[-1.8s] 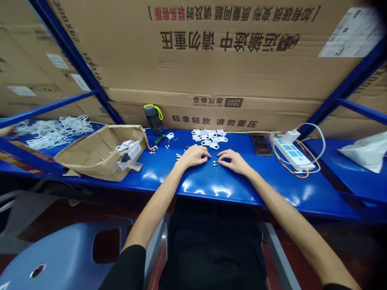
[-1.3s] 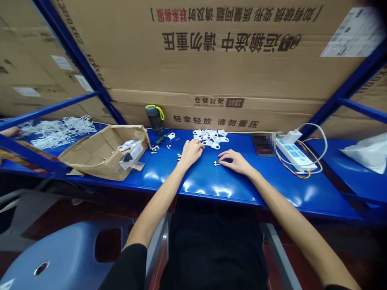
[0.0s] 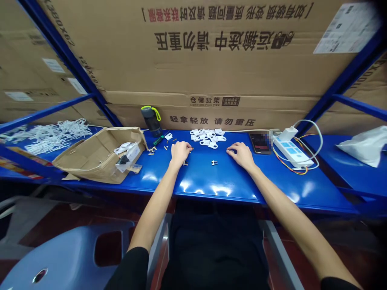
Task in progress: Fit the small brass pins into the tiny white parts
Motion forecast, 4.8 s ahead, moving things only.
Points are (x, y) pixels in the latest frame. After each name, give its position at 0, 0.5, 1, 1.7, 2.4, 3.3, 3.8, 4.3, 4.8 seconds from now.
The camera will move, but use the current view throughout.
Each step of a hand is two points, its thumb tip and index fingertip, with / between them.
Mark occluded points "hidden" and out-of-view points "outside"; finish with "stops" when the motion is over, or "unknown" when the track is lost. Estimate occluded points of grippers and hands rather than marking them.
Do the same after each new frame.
small brass pin: (192, 149) (194, 149) (194, 149) (215, 153) (216, 153) stops
tiny white part: (228, 150) hidden hidden (218, 153) (218, 154) (220, 152) stops
left hand: (191, 148)/(191, 150) (191, 150)/(193, 146) (191, 150)/(191, 151) (215, 152)/(215, 153) stops
right hand: (228, 150)/(227, 151) (228, 149)/(227, 151) (227, 149)/(226, 151) (219, 155)/(218, 155) (219, 154)/(218, 154) (220, 152)/(220, 152) stops

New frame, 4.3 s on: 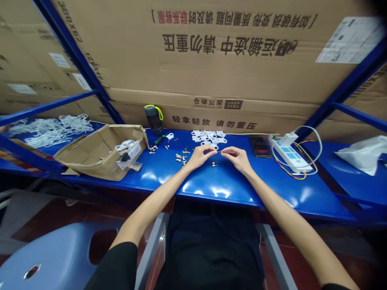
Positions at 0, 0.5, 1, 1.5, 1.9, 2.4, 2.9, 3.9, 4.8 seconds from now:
small brass pin: (218, 152) (218, 152) (218, 152) (218, 153) (218, 153) (218, 155) (217, 155) (213, 160) (215, 160)
tiny white part: (221, 153) (221, 153) (221, 153) (220, 154) (220, 153) (219, 155) (218, 155) (214, 160) (213, 160)
left hand: (218, 152)/(217, 153) (218, 152)/(217, 153) (218, 153)/(217, 154) (219, 154)/(218, 155) (218, 153)/(217, 154) (219, 156)/(217, 156) (217, 156)/(216, 156) (211, 160)/(212, 161) (209, 154)/(210, 153)
right hand: (222, 154)/(222, 153) (222, 154)/(222, 153) (222, 155)/(222, 153) (221, 155)/(220, 154) (221, 154)/(221, 154) (220, 156)/(219, 156) (220, 156)/(218, 157) (217, 160)/(215, 161) (223, 155)/(221, 151)

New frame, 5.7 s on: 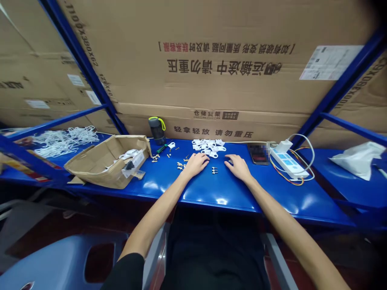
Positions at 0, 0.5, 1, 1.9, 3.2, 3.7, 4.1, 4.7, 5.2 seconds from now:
small brass pin: hidden hidden (196, 157) (215, 161) (215, 158) (217, 160) stops
tiny white part: hidden (229, 161) (229, 160) (218, 162) stops
left hand: (208, 161)/(209, 161) (195, 157)/(193, 156) (195, 155)/(195, 158) (215, 161)/(215, 161) (215, 158)/(215, 159) (218, 162)/(215, 162) stops
right hand: (226, 161)/(225, 157) (231, 160)/(231, 162) (231, 160)/(230, 161) (219, 163)/(218, 162) (218, 162)/(219, 161) stops

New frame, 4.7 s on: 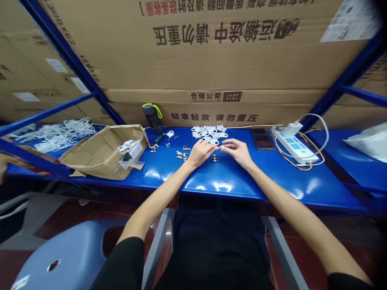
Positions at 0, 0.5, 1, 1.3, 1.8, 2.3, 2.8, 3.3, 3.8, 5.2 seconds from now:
tiny white part: (221, 147) (219, 149) (219, 151) (220, 149) (220, 147) (219, 148) (219, 149) (216, 152) stops
left hand: (218, 149)/(217, 148) (218, 149)/(217, 148) (218, 150)/(218, 149) (218, 150)/(219, 149) (217, 149)/(218, 147) (217, 149)/(217, 148) (217, 149)/(217, 149) (214, 152)/(214, 152) (213, 152)/(214, 153) (209, 150)/(211, 145)
right hand: (220, 149)/(222, 145) (220, 149)/(222, 147) (218, 152)/(220, 150) (218, 151)/(221, 149) (221, 147)/(221, 149) (221, 149)/(219, 149) (220, 149)/(219, 149) (218, 151)/(218, 153) (218, 153)/(217, 155) (222, 151)/(222, 143)

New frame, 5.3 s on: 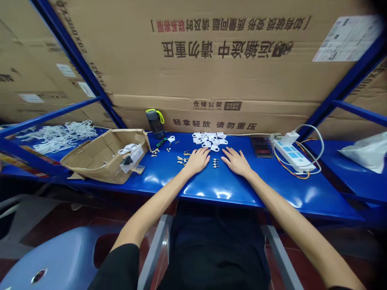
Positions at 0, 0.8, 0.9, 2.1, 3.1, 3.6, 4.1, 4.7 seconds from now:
left hand: (210, 156)/(212, 151) (210, 156)/(212, 151) (210, 156)/(212, 151) (210, 156)/(211, 151) (178, 144)/(179, 144) (174, 143)/(176, 142) (185, 150)/(187, 150) (189, 150)/(186, 154)
right hand: (222, 157)/(222, 150) (222, 158)/(222, 150) (222, 157)/(222, 150) (222, 157)/(222, 150) (214, 165)/(213, 152) (176, 174)/(181, 159) (223, 147)/(220, 140) (240, 147)/(236, 145)

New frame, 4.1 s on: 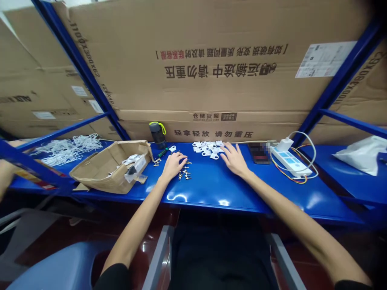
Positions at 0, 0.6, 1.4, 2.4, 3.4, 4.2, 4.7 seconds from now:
small brass pin: hidden hidden (186, 160) (219, 164) stops
left hand: (186, 159)/(188, 159) (190, 159)/(187, 162) (185, 159)/(185, 161) (218, 163)/(216, 163) (221, 168)/(220, 166) (217, 164)/(219, 165) (218, 164)/(219, 160)
right hand: (222, 155)/(219, 148) (238, 155)/(234, 153) (230, 160)/(229, 162) (229, 163)/(228, 164) (224, 162)/(223, 163) (226, 160)/(224, 162) (222, 165)/(220, 165)

